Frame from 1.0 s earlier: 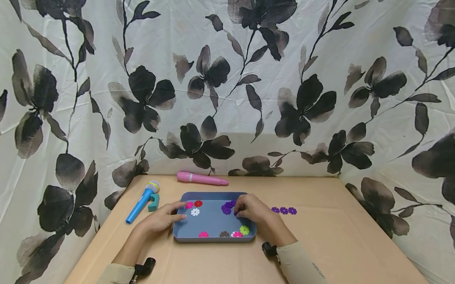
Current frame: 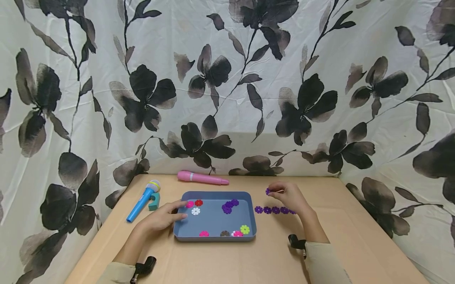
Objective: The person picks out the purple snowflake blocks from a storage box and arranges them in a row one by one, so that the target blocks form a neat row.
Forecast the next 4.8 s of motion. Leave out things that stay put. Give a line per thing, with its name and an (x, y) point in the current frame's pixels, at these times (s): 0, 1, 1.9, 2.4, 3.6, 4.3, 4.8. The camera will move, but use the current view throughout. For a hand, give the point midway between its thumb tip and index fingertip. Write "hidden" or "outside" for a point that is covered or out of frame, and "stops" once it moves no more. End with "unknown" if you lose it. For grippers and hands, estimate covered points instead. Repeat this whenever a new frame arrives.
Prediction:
purple snowflake block: (268, 192) (295, 200) (301, 209) stops
right hand: (268, 193) (296, 200) (302, 211) (299, 206) (254, 195) (234, 202) (231, 204)

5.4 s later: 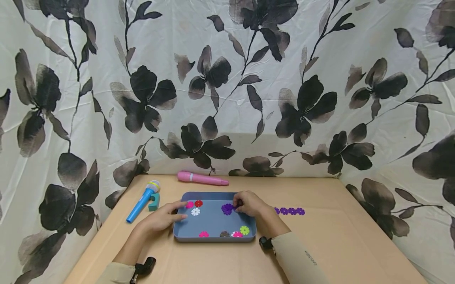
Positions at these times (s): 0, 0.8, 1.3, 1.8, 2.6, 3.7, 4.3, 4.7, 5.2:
purple snowflake block: (235, 207) (237, 208) (248, 199) (268, 190) (288, 193) (308, 209) stops
right hand: (234, 210) (234, 210) (245, 201) (266, 193) (287, 196) (309, 210) (309, 212) (307, 207) (287, 197)

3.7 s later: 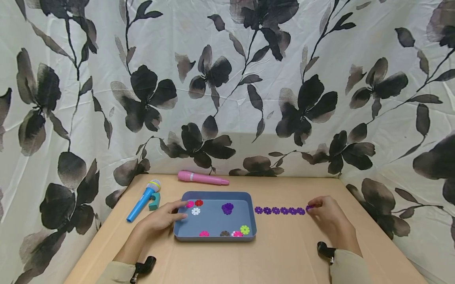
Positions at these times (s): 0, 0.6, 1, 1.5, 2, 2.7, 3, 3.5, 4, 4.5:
right hand: (309, 210) (309, 212) (307, 207) (287, 196) (265, 197) (241, 204) (234, 205) (226, 206) (227, 209) (228, 210)

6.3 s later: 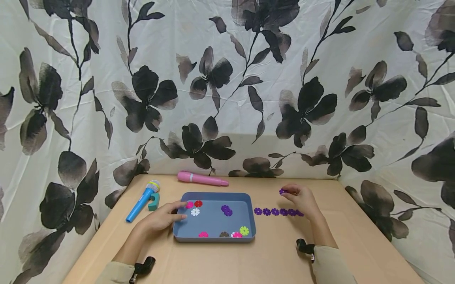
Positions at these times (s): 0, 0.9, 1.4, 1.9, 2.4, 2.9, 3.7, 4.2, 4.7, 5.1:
purple snowflake block: (282, 192) (303, 200) (312, 205) (315, 209) stops
right hand: (281, 193) (304, 201) (313, 207) (317, 211) (316, 213) (317, 212) (280, 191) (263, 192) (248, 197) (237, 201)

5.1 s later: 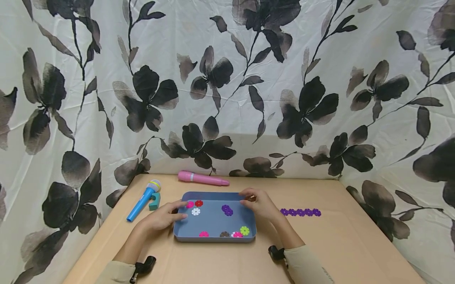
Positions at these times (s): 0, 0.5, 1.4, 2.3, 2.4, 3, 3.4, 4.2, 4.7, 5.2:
purple snowflake block: (226, 209) (226, 209) (228, 210) (229, 211) (230, 211) (247, 200) (263, 192) (299, 191) (311, 196) (319, 203)
right hand: (238, 201) (225, 204) (227, 217) (227, 218) (228, 215) (244, 202) (261, 193) (299, 190) (313, 196) (321, 204)

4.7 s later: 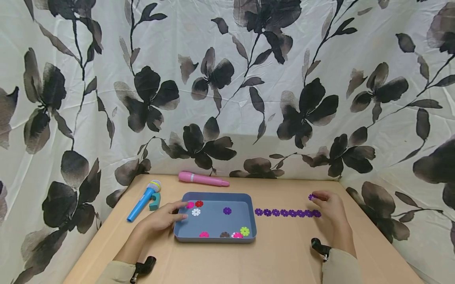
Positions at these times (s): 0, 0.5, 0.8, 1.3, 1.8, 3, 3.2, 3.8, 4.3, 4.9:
purple snowflake block: (311, 197) (319, 204) (321, 207) (324, 211) stops
right hand: (313, 197) (321, 205) (323, 208) (327, 212) (327, 213) (283, 187) (272, 188) (249, 193) (235, 200) (225, 214)

